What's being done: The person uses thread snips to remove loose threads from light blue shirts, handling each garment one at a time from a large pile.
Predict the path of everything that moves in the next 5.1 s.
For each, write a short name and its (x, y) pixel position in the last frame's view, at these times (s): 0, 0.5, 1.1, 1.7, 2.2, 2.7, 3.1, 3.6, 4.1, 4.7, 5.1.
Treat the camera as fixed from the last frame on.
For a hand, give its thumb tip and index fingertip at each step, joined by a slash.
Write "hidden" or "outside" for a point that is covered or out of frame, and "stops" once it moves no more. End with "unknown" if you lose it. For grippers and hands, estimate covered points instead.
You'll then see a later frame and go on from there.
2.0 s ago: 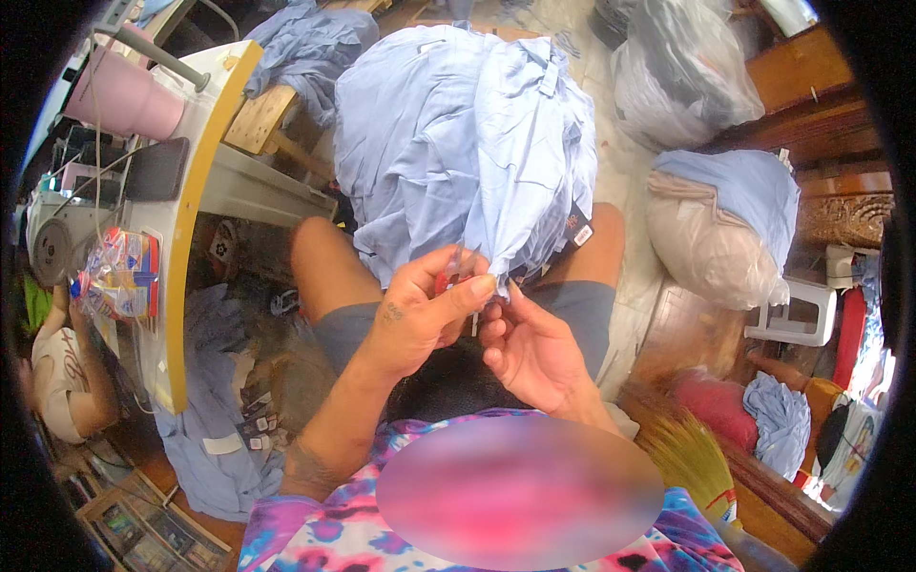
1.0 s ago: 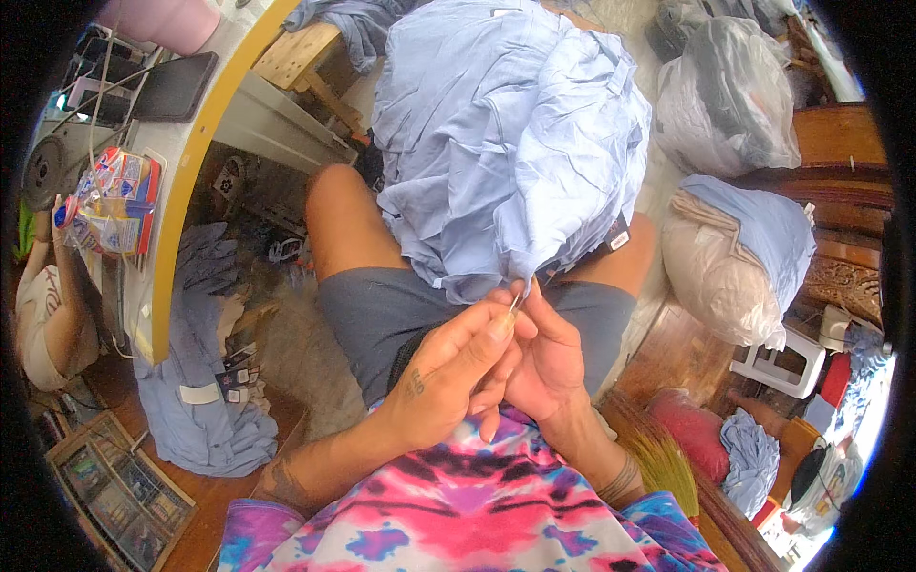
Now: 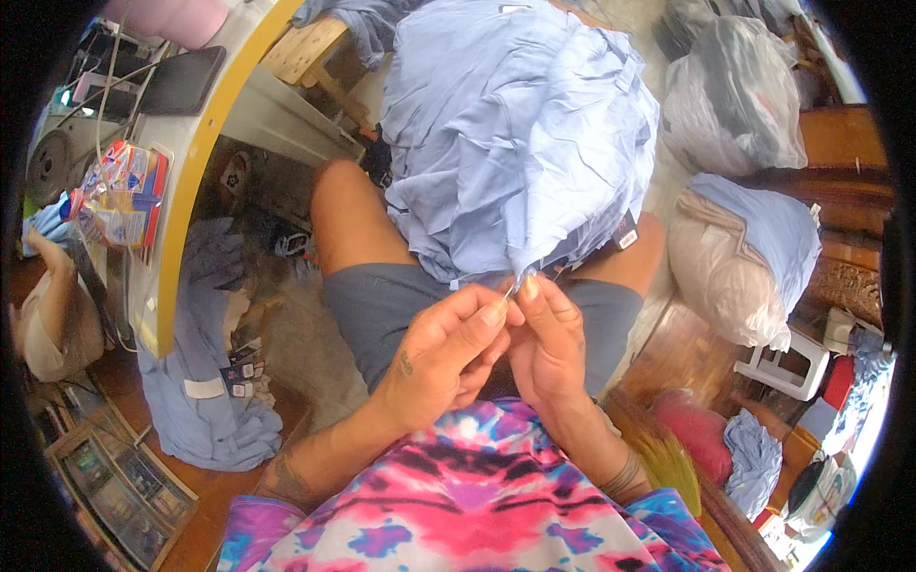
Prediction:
red-handled metal thread snips: (505, 297) (490, 303) (494, 343) (526, 307) (517, 267) (520, 285) (519, 278) (499, 258) (487, 260) (513, 287) (511, 286)
light blue shirt with dark hang tag: (584, 150) (583, 148) (597, 161) (600, 162) (601, 145) (600, 149) (602, 146) (597, 144) (590, 136) (574, 140) (573, 139)
left hand: (487, 301)/(514, 322) (475, 300)/(496, 327) (507, 315)/(519, 344) (535, 300)/(532, 319) (554, 280)/(546, 293) (558, 292)/(550, 304) (561, 288)/(545, 302) (536, 266)/(529, 277) (522, 256)/(525, 247) (505, 298)/(540, 306) (502, 297)/(538, 303)
right hand: (531, 286)/(510, 285) (516, 292)/(509, 289) (552, 316)/(542, 309) (579, 310)/(560, 310) (565, 317)/(580, 302) (571, 307)/(581, 293) (567, 308)/(571, 294) (567, 280)/(578, 270) (557, 259)/(532, 262) (555, 248)/(522, 260) (548, 249)/(515, 264)

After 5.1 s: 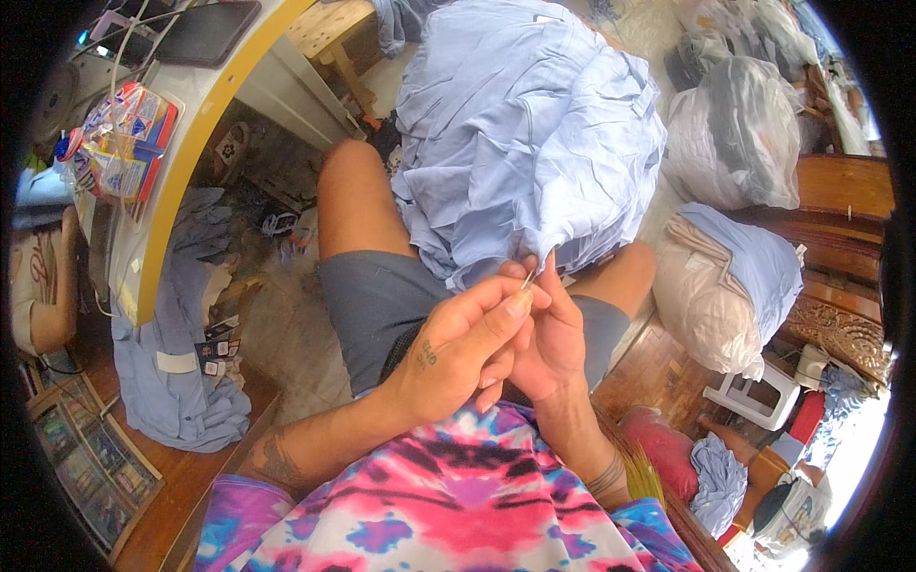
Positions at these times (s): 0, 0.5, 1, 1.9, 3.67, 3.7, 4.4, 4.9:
red-handled metal thread snips: (524, 286) (521, 284) (509, 285) (509, 282) (470, 247) (470, 247) (479, 247) (481, 251)
light blue shirt with dark hang tag: (595, 154) (594, 155) (594, 155) (595, 153) (613, 160) stops
left hand: (516, 296)/(545, 306) (509, 294)/(531, 307) (498, 287)/(520, 303) (497, 282)/(520, 304) (506, 253)/(491, 261) (507, 254)/(491, 262) (520, 258)/(510, 266) (518, 257)/(510, 269)
right hand: (556, 256)/(523, 266) (554, 257)/(514, 269) (538, 261)/(518, 276) (541, 258)/(518, 265) (523, 286)/(540, 264) (524, 285)/(539, 265) (541, 271)/(521, 267) (539, 272)/(515, 270)

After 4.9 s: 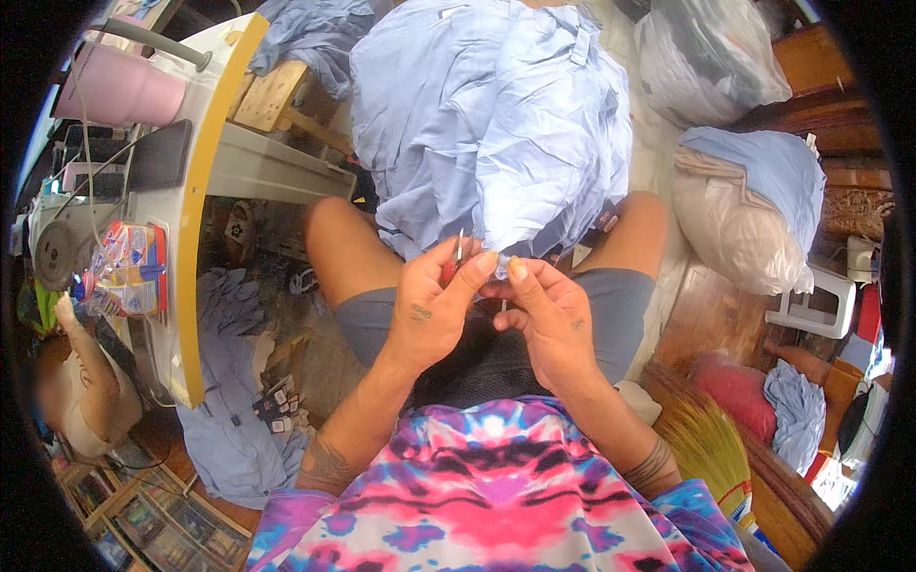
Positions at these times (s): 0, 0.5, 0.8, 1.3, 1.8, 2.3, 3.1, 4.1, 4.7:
red-handled metal thread snips: (454, 263) (446, 277) (445, 281) (458, 282) (480, 280) (474, 281) (455, 295) (452, 269) (359, 99)
light blue shirt with dark hang tag: (551, 132) (544, 133) (541, 132) (534, 131) (529, 128) (531, 127) (530, 128) (549, 130) (510, 109)
left hand: (489, 258)/(488, 270) (475, 259)/(476, 262) (476, 267)/(476, 269) (456, 290)/(490, 279) (468, 292)/(499, 291) (455, 287)/(490, 302) (449, 287)/(472, 291) (482, 263)/(479, 273) (428, 87)/(415, 104)
right hand: (517, 264)/(498, 269) (513, 269)/(494, 276) (505, 266)/(486, 279) (513, 248)/(492, 259) (512, 253)/(487, 261) (501, 267)/(494, 261) (513, 262)/(498, 263) (522, 258)/(513, 269) (568, 130)/(589, 96)

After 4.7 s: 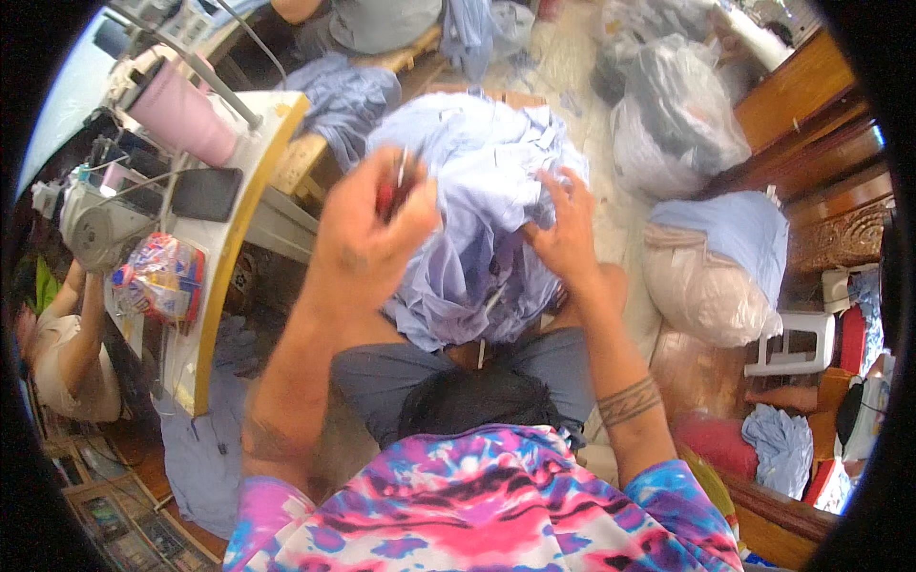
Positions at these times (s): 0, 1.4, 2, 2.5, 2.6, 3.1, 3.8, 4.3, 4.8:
red-handled metal thread snips: (392, 189) (359, 243) (327, 209) (425, 264) (417, 271) (428, 324) (397, 334) (402, 284) (420, 346)
light blue shirt with dark hang tag: (484, 200) (480, 215) (462, 202) (476, 178) (471, 183) (473, 217) (457, 229) (452, 222) (446, 226)
left hand: (432, 187)/(423, 196) (381, 248)/(376, 245) (370, 222)/(368, 207) (453, 261)/(447, 256) (444, 266)/(442, 266) (448, 314)/(440, 307) (421, 320)/(429, 321) (423, 282)/(431, 287) (405, 338)/(438, 330)
right hand: (531, 215)/(547, 187) (496, 286)/(513, 273) (511, 180)/(515, 172) (575, 214)/(572, 198) (576, 217)/(581, 207) (466, 294)/(445, 297) (452, 291)/(445, 304) (453, 306)/(447, 317) (442, 284)/(427, 308)

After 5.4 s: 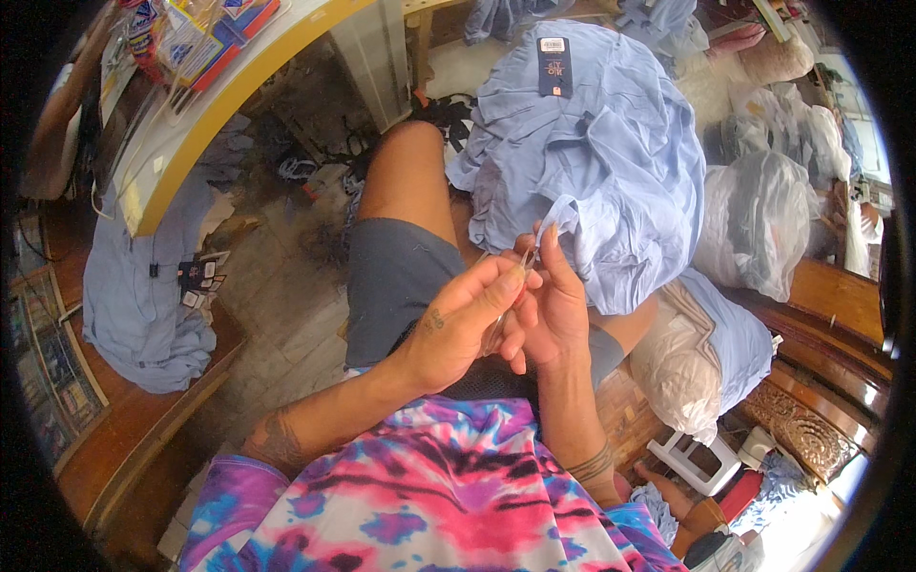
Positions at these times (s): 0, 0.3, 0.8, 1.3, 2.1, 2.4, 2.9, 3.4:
red-handled metal thread snips: (511, 289) (508, 292) (503, 293) (501, 294) (504, 294) (506, 288) (516, 264) (516, 281)
left hand: (505, 269)/(538, 283) (501, 267)/(537, 280) (498, 265)/(536, 279) (496, 259)/(534, 276) (493, 254)/(534, 272) (501, 255)/(535, 272) (502, 255)/(521, 264) (512, 257)/(531, 274)
right hand: (561, 225)/(532, 227) (560, 231)/(527, 238) (558, 233)/(526, 231) (556, 233)/(527, 228) (548, 237)/(528, 223) (552, 239)/(528, 228) (546, 243)/(523, 242) (546, 250)/(533, 251)

